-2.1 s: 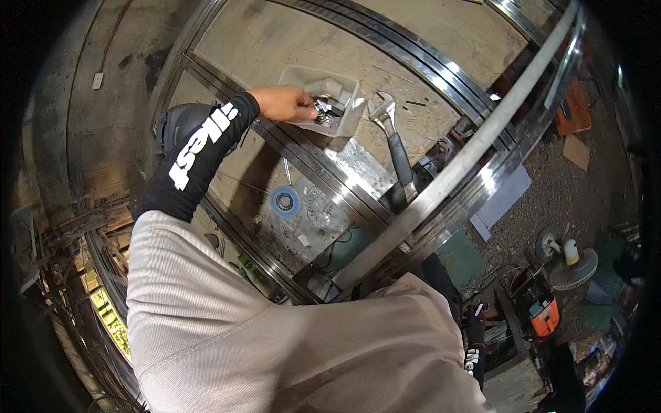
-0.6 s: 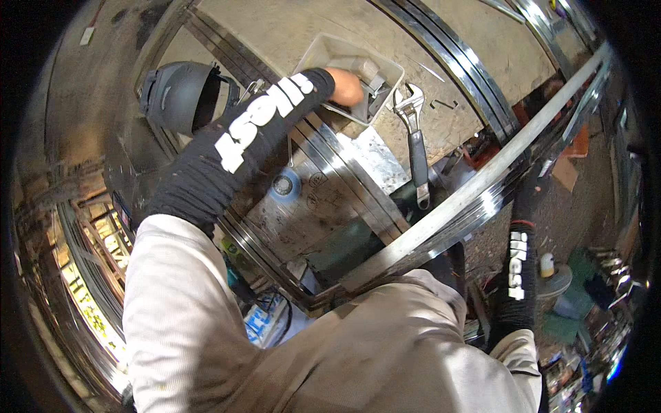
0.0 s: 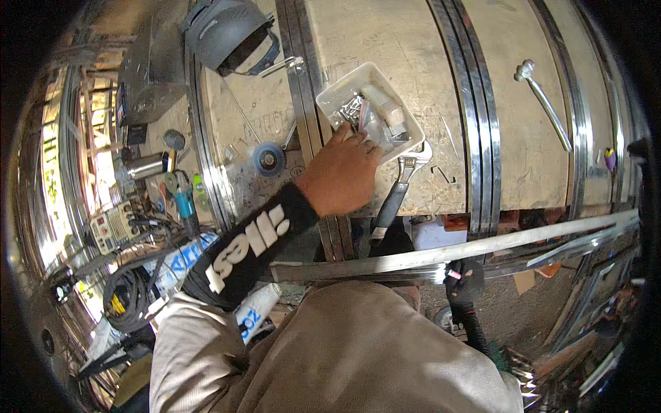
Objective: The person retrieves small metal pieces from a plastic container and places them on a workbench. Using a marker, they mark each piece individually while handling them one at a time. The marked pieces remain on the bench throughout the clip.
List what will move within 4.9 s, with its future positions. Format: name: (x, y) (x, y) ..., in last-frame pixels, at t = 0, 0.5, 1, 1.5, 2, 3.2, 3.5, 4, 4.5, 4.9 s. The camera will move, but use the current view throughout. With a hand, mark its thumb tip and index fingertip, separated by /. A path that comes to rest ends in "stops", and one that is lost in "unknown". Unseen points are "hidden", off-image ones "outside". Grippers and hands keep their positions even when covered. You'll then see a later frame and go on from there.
translucent plastic container: (370, 114) (374, 116) (377, 120) (358, 97) (371, 116) stops
left hand: (366, 171)/(369, 151) (384, 173)/(381, 170) (389, 173)/(387, 170) (376, 144)/(366, 137) (371, 134)/(373, 125) (360, 90)/(367, 87) (384, 150)/(385, 149) (376, 155)/(371, 160) (375, 153)/(388, 144) (382, 150)/(394, 145)

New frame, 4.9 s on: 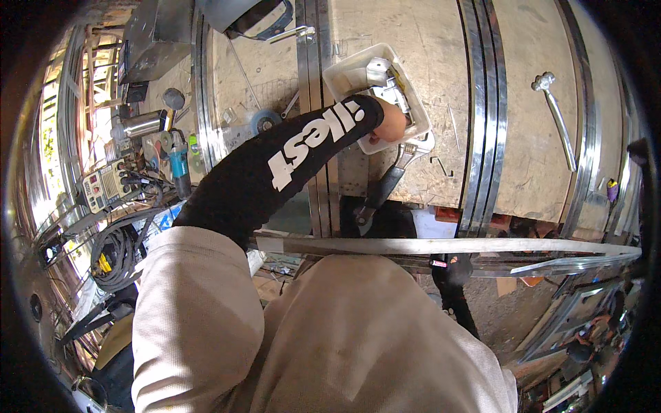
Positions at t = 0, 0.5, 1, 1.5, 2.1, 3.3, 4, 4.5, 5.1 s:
pink and white marker: (439, 263) (439, 263) (437, 263) (437, 262) (437, 259) (295, 204) (277, 172) (272, 176) (272, 174)
small metal cylinder: hidden hidden hidden hidden (376, 95) hidden hidden (270, 152) hidden
left hand: (384, 132)/(397, 129) (393, 132)/(391, 135) (394, 131)/(402, 133) (404, 143)/(397, 128) (383, 115)/(386, 108) (239, 207)/(240, 202) (251, 162)/(251, 155) (266, 152)/(270, 148) (264, 165)/(267, 157)
right hand: (436, 252)/(445, 258) (438, 254)/(446, 255) (437, 254)/(445, 254) (435, 253)/(443, 254) (437, 250)/(445, 246) (293, 206)/(292, 191) (274, 173)/(279, 158) (272, 177)/(275, 166) (272, 174)/(276, 163)

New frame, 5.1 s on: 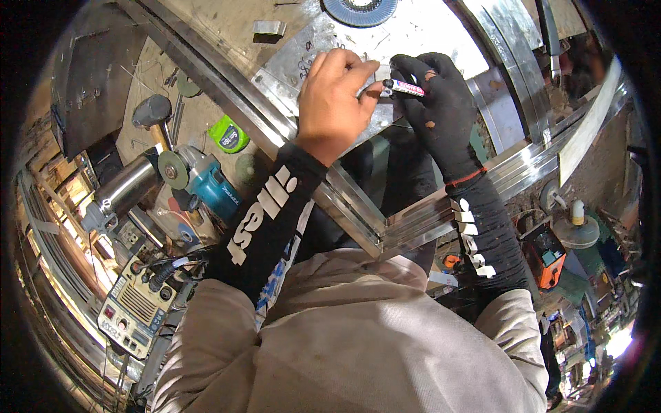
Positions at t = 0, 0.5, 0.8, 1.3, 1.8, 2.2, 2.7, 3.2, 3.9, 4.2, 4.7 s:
pink and white marker: (404, 88) (401, 89) (397, 88) (383, 100) (398, 101) (389, 103) (390, 100) (401, 102) (399, 105) (394, 106) (400, 96)
small metal cylinder: hidden hidden hidden (354, 80) (366, 78) (367, 78) (365, 80) (366, 83) (363, 84) (364, 83) hidden
small flat metal piece: (382, 73) (380, 73) (377, 76) (365, 90) (377, 84) stops
left hand: (376, 87)/(377, 67) (368, 90)/(373, 66) (370, 87)/(368, 70) (351, 79)/(349, 70) (360, 83)/(359, 71) (369, 85)/(363, 76) (367, 86)/(366, 73) (369, 90)/(363, 82) (363, 86)/(348, 78) (361, 84)/(344, 77) (360, 83)/(343, 77)
right hand: (402, 90)/(402, 61) (402, 92)/(399, 62) (404, 93)/(399, 66) (384, 102)/(383, 74) (388, 109)/(391, 75) (387, 110)/(389, 78) (389, 106)/(389, 76) (395, 105)/(397, 78) (394, 101)/(393, 75) (392, 103)/(392, 78) (391, 103)/(391, 70)

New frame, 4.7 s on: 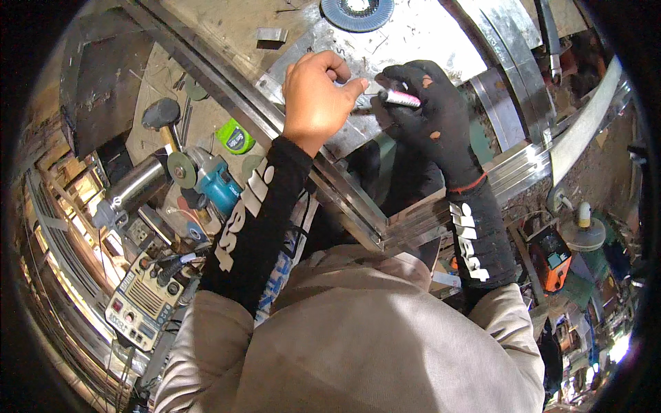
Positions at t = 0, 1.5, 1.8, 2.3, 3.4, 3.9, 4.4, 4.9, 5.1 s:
pink and white marker: (400, 98) (483, 50) (483, 46) (486, 44) (482, 30) (445, 76) (433, 79) (449, 49) (440, 70)
left hand: (362, 86)/(345, 81) (370, 93)/(365, 80) (367, 91)/(362, 78) (369, 95)/(367, 82) (367, 89)/(366, 78) (368, 89)/(366, 75) (367, 90)/(365, 77) (366, 90)/(364, 80) (363, 87)/(361, 75)
right hand: (391, 105)/(390, 74) (474, 65)/(453, 47) (471, 65)/(449, 43) (481, 61)/(453, 45) (495, 63)/(461, 52) (407, 80)/(404, 67) (399, 81)/(401, 72) (418, 57)/(414, 59) (416, 79)/(412, 77)

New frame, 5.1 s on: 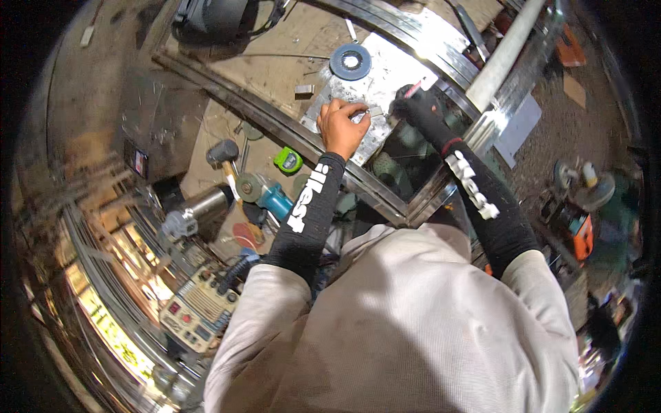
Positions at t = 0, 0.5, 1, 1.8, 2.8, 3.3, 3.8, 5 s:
pink and white marker: (412, 91) (425, 167) (423, 163) (428, 160) (428, 114) (391, 107) (394, 107) (387, 108)
right hand: (399, 101)/(397, 102) (429, 172)/(421, 152) (425, 168)/(422, 151) (429, 168)/(424, 148) (409, 114)/(410, 111) (381, 111)/(382, 102) (386, 111)/(387, 103) (378, 112)/(380, 104)

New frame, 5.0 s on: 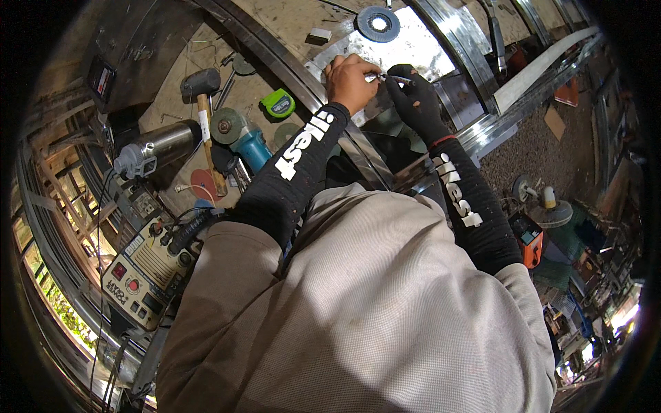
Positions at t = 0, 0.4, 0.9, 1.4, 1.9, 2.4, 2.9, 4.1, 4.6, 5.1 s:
pink and white marker: (398, 80) (398, 79) (392, 80) (424, 88) (423, 149) (422, 147) stops
small metal cylinder: (374, 76) (374, 76) (374, 77) (375, 77) (345, 57) hidden hidden hidden hidden hidden
small flat metal piece: (320, 34) (320, 34) (320, 34) (320, 34) (320, 34) (320, 34) (318, 33) (382, 69) stops
left hand: (376, 81)/(378, 73) (375, 82)/(377, 73) (375, 83)/(379, 74) (377, 81)/(379, 75) (352, 62)/(348, 54) (313, 40)/(312, 28) (312, 37)/(312, 27) (368, 82)/(369, 72) (341, 62)/(343, 54) (367, 82)/(365, 76)
right hand: (388, 81)/(391, 73) (386, 80)/(388, 73) (385, 85)/(384, 71) (408, 91)/(408, 86) (415, 145)/(416, 135) stops

